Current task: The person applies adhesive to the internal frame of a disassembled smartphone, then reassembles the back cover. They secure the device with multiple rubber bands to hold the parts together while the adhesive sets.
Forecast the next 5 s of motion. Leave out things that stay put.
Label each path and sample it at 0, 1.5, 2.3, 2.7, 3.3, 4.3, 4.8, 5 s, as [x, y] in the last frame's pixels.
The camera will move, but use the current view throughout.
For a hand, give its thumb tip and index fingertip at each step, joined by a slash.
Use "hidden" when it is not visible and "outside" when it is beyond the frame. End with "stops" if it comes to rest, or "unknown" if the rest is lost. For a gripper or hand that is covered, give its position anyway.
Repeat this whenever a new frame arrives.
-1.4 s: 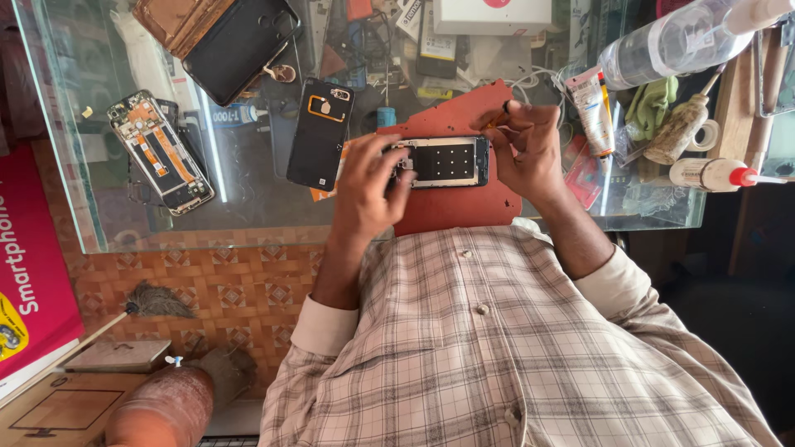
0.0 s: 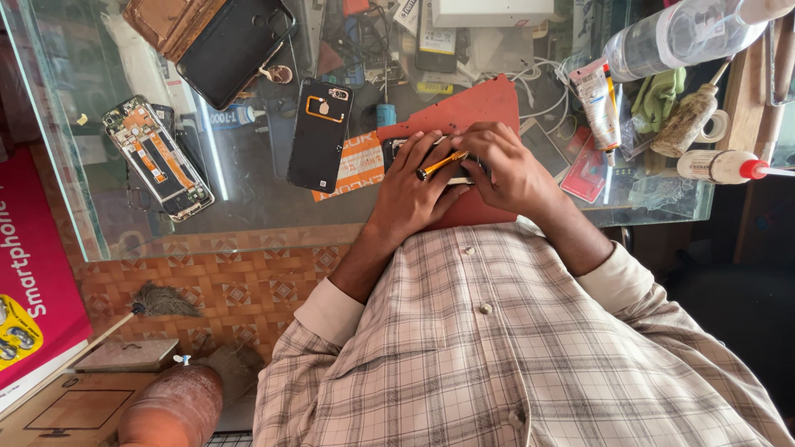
orange precision screwdriver: [441, 163] [498, 133] [499, 128] [493, 133] [484, 130] [498, 125] [491, 132] [489, 136]
left hand: [467, 186]/[461, 153] [470, 188]/[468, 142] [470, 186]/[468, 141] [469, 185]/[463, 147] [467, 184]/[465, 141] [430, 173]/[433, 148] [333, 148]/[329, 141] [338, 152]/[332, 150]
right hand: [466, 164]/[459, 142] [494, 137]/[513, 127] [482, 128]/[506, 111] [467, 141]/[504, 121] [481, 139]/[498, 123] [487, 126]/[517, 104] [500, 133]/[516, 127] [495, 135]/[498, 127]

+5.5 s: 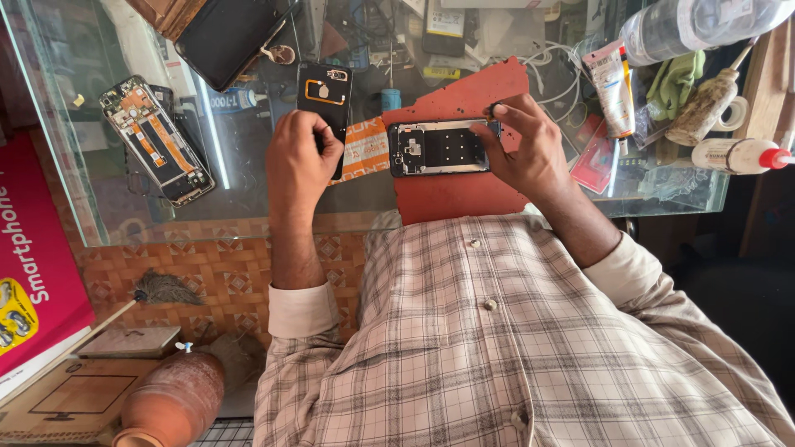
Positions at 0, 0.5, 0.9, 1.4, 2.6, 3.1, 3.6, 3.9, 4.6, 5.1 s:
orange precision screwdriver: [493, 114] [508, 116] [512, 119] [547, 189] [514, 182] [512, 164] [516, 165] [508, 165] [506, 160] [536, 170]
left hand: [328, 131]/[319, 130] [330, 130]/[319, 124] [332, 135]/[331, 129] [483, 185]/[462, 170] [490, 175]/[473, 165] [474, 163]/[481, 154] [418, 148]/[424, 139] [335, 131]/[335, 116] [356, 126]/[350, 125] [460, 174]/[445, 158]
right hand: [478, 127]/[504, 105] [493, 121]/[532, 110] [499, 126]/[534, 109] [525, 191]/[592, 188] [511, 186]/[531, 179] [512, 172]/[533, 156] [491, 171]/[532, 145] [488, 171]/[527, 150] [494, 179]/[522, 157] [509, 178]/[588, 171]

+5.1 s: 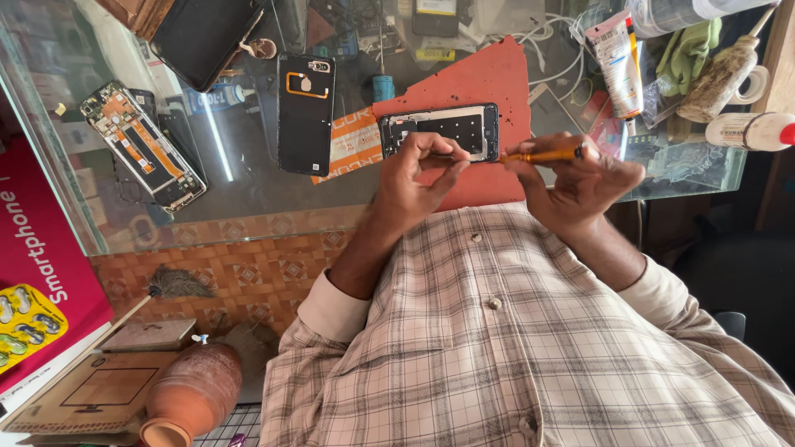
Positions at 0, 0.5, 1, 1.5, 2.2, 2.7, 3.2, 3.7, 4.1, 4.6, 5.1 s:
orange precision screwdriver: [542, 155] [525, 173] [521, 191] [513, 209] [530, 193] [571, 124] [570, 191] [543, 190] [509, 147] [500, 139] [504, 133]
left hand: [462, 162]/[445, 147] [474, 174]/[453, 148] [471, 185]/[444, 164] [484, 203]/[456, 184] [501, 218]/[497, 202] [479, 191]/[481, 192] [499, 191]/[495, 183] [496, 186]/[492, 178] [482, 155]/[487, 140] [464, 159]/[482, 135] [479, 165]/[466, 130]
right hand: [513, 164]/[597, 154] [501, 178]/[567, 172] [510, 196]/[517, 185] [506, 206]/[514, 196] [512, 204]/[523, 195] [566, 142]/[568, 135] [550, 189]/[631, 190] [528, 196]/[586, 191] [511, 152]/[535, 146] [502, 146]/[522, 134] [486, 146]/[527, 120]

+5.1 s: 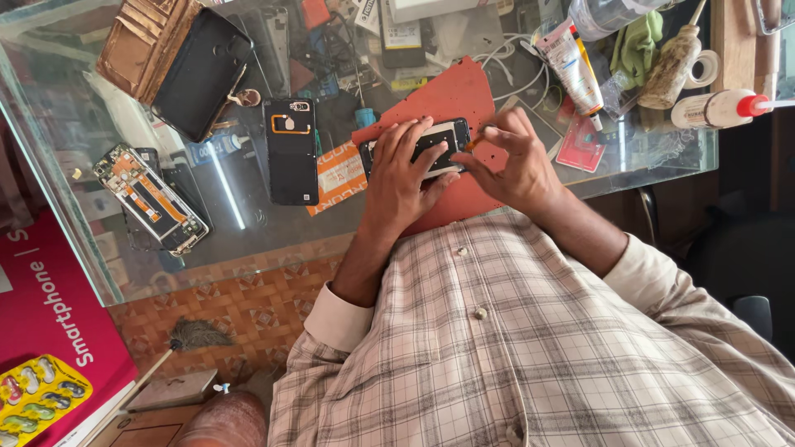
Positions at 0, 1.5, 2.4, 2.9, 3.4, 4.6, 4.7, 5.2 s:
orange precision screwdriver: [475, 143] [473, 147] [469, 150] [469, 155] [474, 146] [473, 166] [472, 175] [469, 183]
opened smartphone with black and silver frame: [415, 151] [465, 129] stops
left hand: [459, 176]/[442, 144] [293, 151]/[292, 143] [308, 154]/[302, 154] [317, 149]/[309, 150] [308, 144]/[300, 144] [416, 180]/[395, 166] [423, 184]/[401, 170] [432, 191]/[399, 183]
right hand: [462, 157]/[492, 128] [470, 150]/[487, 133] [472, 163]/[484, 148] [455, 161]/[475, 143] [466, 154]/[483, 138] [464, 178]/[509, 158] [460, 186]/[511, 168] [455, 192]/[503, 177]

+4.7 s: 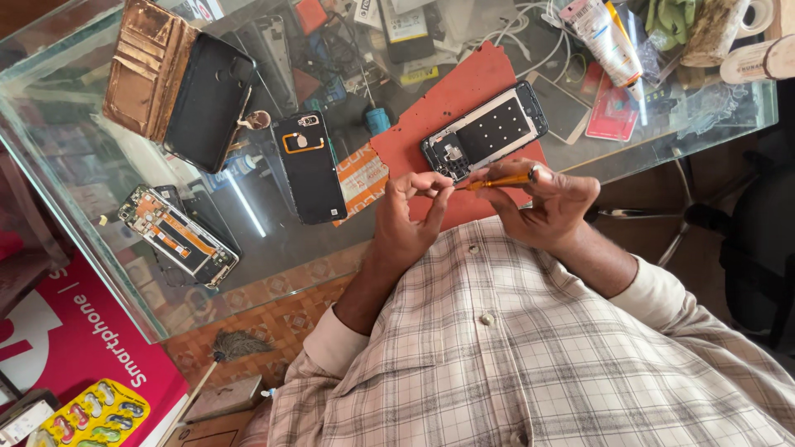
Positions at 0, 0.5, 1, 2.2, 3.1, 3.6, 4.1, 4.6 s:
orange precision screwdriver: [499, 181] [498, 192] [462, 178] [459, 167] [453, 160] [447, 161] [453, 155] [502, 155]
left hand: [447, 191]/[423, 181] [457, 197]/[424, 194] [446, 177]/[423, 175] [451, 178]/[425, 163] [338, 167]/[331, 168] stops
right hand: [487, 192]/[542, 172] [484, 200]/[536, 185] [470, 180]/[480, 171] [452, 173]/[465, 153] [437, 171]/[453, 139] [454, 167]/[454, 147] [446, 165]/[452, 133] [489, 172]/[519, 138]

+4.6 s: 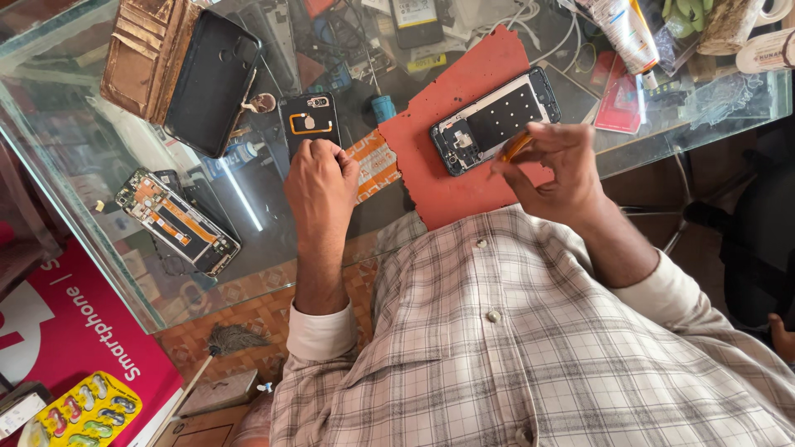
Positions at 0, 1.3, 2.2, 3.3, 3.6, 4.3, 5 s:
orange precision screwdriver: [515, 148] [505, 187] [464, 163] [459, 174] [454, 171] [520, 67] [572, 59]
left hand: [345, 155]/[335, 157] [458, 196]/[427, 182] [437, 176]/[426, 150] [459, 174]/[417, 132] [459, 168]/[421, 131] [457, 178]/[425, 124] [449, 173]/[413, 135]
right hand: [500, 165]/[535, 130] [494, 195]/[547, 181] [466, 172]/[479, 157] [452, 200]/[462, 179] [448, 193]/[462, 171] [521, 96]/[534, 63] [701, 42]/[715, 31]

